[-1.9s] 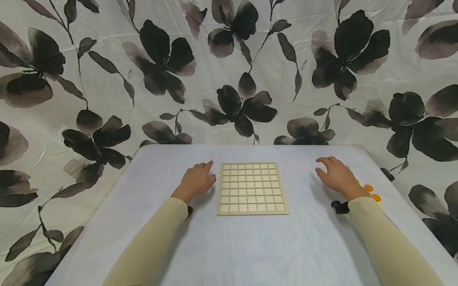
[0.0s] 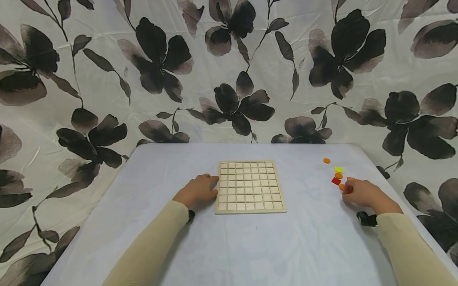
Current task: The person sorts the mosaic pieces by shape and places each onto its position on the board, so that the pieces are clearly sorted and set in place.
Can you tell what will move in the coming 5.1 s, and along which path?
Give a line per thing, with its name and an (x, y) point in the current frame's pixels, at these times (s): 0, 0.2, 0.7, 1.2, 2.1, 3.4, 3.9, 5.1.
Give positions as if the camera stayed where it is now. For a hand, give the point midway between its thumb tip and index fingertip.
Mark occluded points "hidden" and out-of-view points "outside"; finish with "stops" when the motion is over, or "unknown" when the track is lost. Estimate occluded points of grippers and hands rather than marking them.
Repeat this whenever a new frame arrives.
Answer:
orange round mosaic piece: (346, 191) (346, 192) (344, 191) (330, 185) (297, 176) (272, 176) stops
right hand: (336, 196) (336, 197) (334, 196) (319, 188) (287, 178) (263, 176) (263, 176) (270, 175)

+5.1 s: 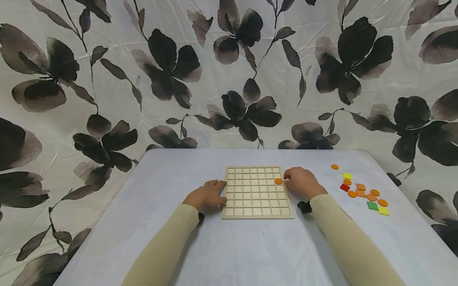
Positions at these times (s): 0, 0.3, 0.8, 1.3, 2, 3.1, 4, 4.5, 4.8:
orange round mosaic piece: (347, 182) (347, 182) (347, 182) hidden hidden (347, 181) (327, 175) (315, 177) (308, 178)
right hand: (277, 180) (288, 180) (305, 178) (322, 177) (335, 180) (339, 184) (316, 177) (304, 178) (298, 179)

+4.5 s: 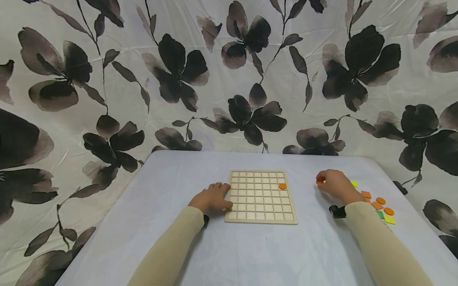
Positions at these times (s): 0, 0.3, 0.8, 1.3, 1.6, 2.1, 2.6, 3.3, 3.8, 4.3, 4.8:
orange round mosaic piece: (320, 182) (313, 183) (300, 183) (289, 182) (283, 183) (277, 186) stops
right hand: (309, 183) (303, 184) (290, 184) (279, 184) (274, 184) (267, 184) (266, 185) (270, 184) (284, 179) (297, 174) (308, 173)

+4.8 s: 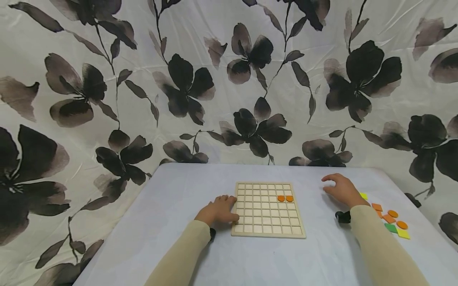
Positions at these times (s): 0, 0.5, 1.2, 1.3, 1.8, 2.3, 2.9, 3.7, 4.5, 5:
orange round mosaic piece: hidden hidden hidden hidden hidden hidden (337, 182) (321, 186) (306, 191) (297, 195)
right hand: (314, 183) (321, 182) (330, 185) (330, 185) (335, 186) (337, 188) (327, 185) (309, 187) (293, 191) (286, 196)

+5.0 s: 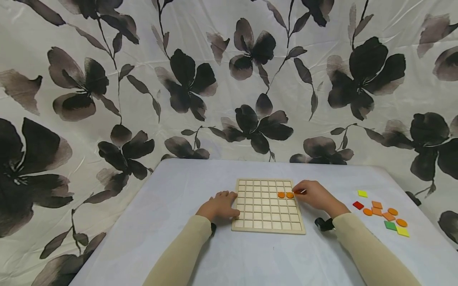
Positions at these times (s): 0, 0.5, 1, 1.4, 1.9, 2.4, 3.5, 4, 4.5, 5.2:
orange round mosaic piece: (298, 192) (290, 196) (280, 194) (275, 193) stops
right hand: (286, 193) (278, 196) (269, 194) (265, 193) (262, 194) (263, 194) (274, 192) (290, 195) (307, 197) (328, 199)

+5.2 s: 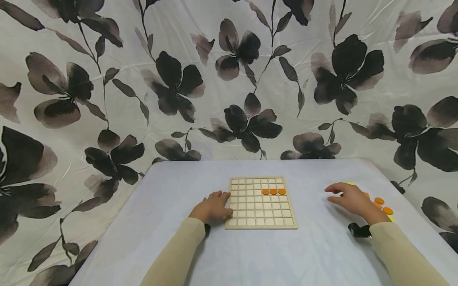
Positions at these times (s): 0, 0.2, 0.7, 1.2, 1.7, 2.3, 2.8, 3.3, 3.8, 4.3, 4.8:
orange round mosaic piece: hidden hidden hidden (356, 201) (356, 201) (356, 201) (344, 196) (321, 191) (300, 190) (289, 190) (280, 189)
right hand: (318, 194) (323, 196) (334, 198) (339, 201) (341, 202) (341, 202) (329, 196) (308, 193) (289, 191) (279, 189) (271, 189)

